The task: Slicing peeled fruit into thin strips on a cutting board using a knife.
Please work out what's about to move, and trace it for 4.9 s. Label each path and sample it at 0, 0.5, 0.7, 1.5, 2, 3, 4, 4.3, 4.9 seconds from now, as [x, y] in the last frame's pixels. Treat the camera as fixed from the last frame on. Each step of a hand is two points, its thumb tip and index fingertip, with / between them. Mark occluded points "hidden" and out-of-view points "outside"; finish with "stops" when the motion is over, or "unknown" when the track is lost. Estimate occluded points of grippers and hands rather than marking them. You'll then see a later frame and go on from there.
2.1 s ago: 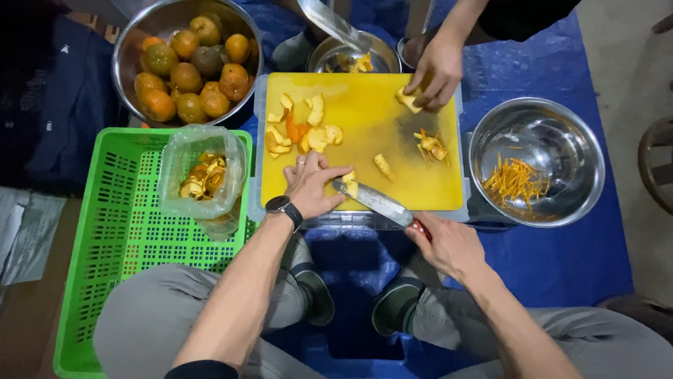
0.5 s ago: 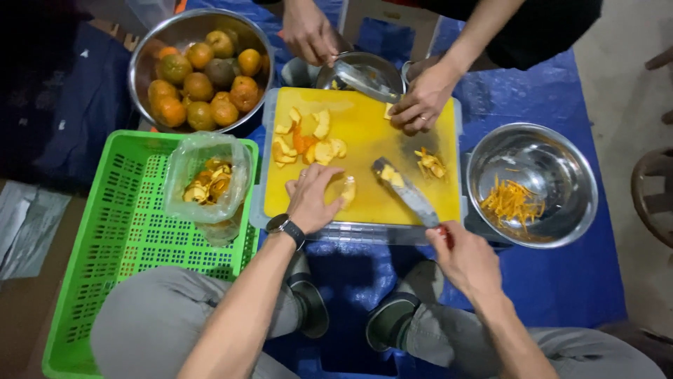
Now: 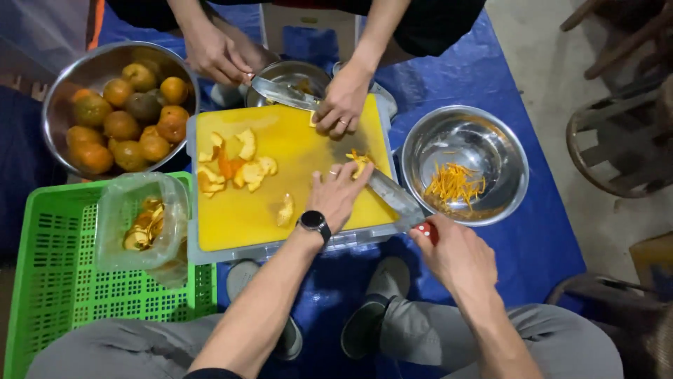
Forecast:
red-handled kitchen knife: [400, 202] [410, 197] [367, 216] [329, 260] [318, 256] [356, 206] [350, 244] [352, 243] [340, 245]
pale citrus peel piece: [286, 211] [285, 210] [285, 210] [288, 218] [284, 214] [285, 208] [315, 207] [319, 206] [309, 218]
left hand: [342, 191]/[374, 167] [306, 175]/[315, 152] [276, 203]/[277, 197] [288, 223]/[288, 217] [292, 223]/[287, 218] [337, 201]/[351, 186] [312, 204]/[301, 188] [315, 201]/[310, 191] [315, 222]/[310, 213]
right hand: [416, 234]/[426, 226] [422, 228]/[430, 226] [383, 243]/[382, 246] [343, 271]/[340, 290] [331, 256]/[334, 284] [365, 238]/[378, 236] [357, 251]/[359, 281] [359, 250]/[362, 277] [352, 254]/[349, 277]

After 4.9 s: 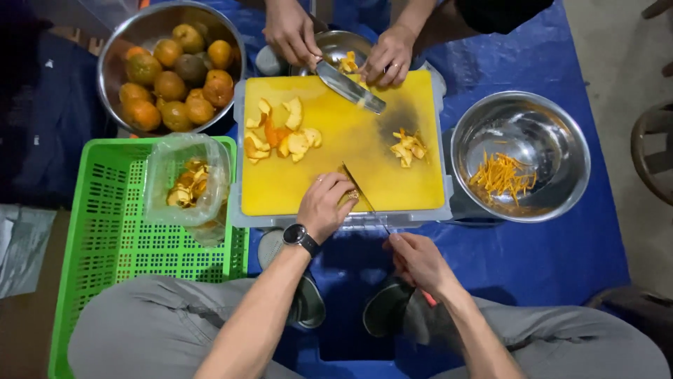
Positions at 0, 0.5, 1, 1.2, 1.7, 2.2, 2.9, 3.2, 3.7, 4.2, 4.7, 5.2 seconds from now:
red-handled kitchen knife: [381, 223] [380, 217] [378, 217] [370, 210] [373, 220] [370, 219] [364, 214] [366, 214] [363, 214] [363, 214] [362, 217] [363, 221]
right hand: [393, 234]/[387, 257] [393, 230]/[385, 255] [390, 228]/[391, 262] [385, 215]/[383, 246] [386, 228]/[381, 255] [381, 228]/[378, 259] [375, 224]/[369, 246] [375, 224]/[373, 257] [371, 224]/[373, 256] [374, 224]/[367, 248] [369, 226]/[370, 251] [376, 232]/[369, 260]

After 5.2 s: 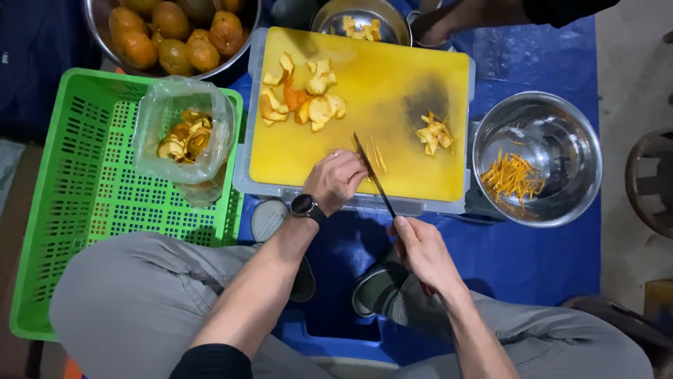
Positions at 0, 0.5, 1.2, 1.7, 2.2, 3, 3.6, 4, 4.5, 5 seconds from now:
red-handled kitchen knife: [387, 204] [395, 208] [388, 210] [410, 200] [393, 185] [402, 207] [402, 200] [397, 197] [396, 198] [387, 205]
pale citrus peel piece: [365, 168] [365, 168] [361, 169] [381, 158] [386, 150] stops
curved citrus peel piece: hidden hidden hidden hidden hidden [292, 63] [301, 51] [314, 84] [330, 125] [345, 166]
left hand: [367, 170]/[361, 174] [365, 170]/[358, 176] [364, 179]/[359, 180] [375, 177]/[382, 164] [383, 166]/[391, 157] [317, 117]/[312, 100] [296, 57]/[295, 54] [314, 57]/[313, 58] [312, 79]/[313, 77] [341, 153]/[343, 150]
right hand: [401, 218]/[388, 245] [402, 222]/[400, 257] [400, 224]/[387, 244] [420, 214]/[404, 237] [398, 217]/[410, 227] [413, 216]/[399, 241] [411, 209]/[398, 232] [405, 210]/[393, 228] [405, 212]/[394, 232] [394, 215]/[387, 245]

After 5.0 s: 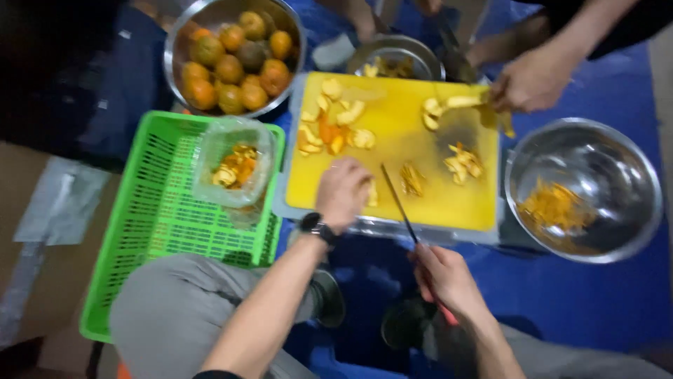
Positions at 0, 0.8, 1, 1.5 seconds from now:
red-handled kitchen knife: [411, 232] [394, 235] [392, 237] [451, 227]
curved citrus peel piece: [371, 194] [362, 200] [361, 202] [390, 187]
left hand: [368, 182]/[370, 179] [367, 205]/[365, 198] [367, 205]/[364, 199] [395, 186]/[391, 171]
right hand: [418, 242]/[411, 271] [405, 252]/[393, 273] [402, 251]/[393, 277] [459, 241]/[449, 261]

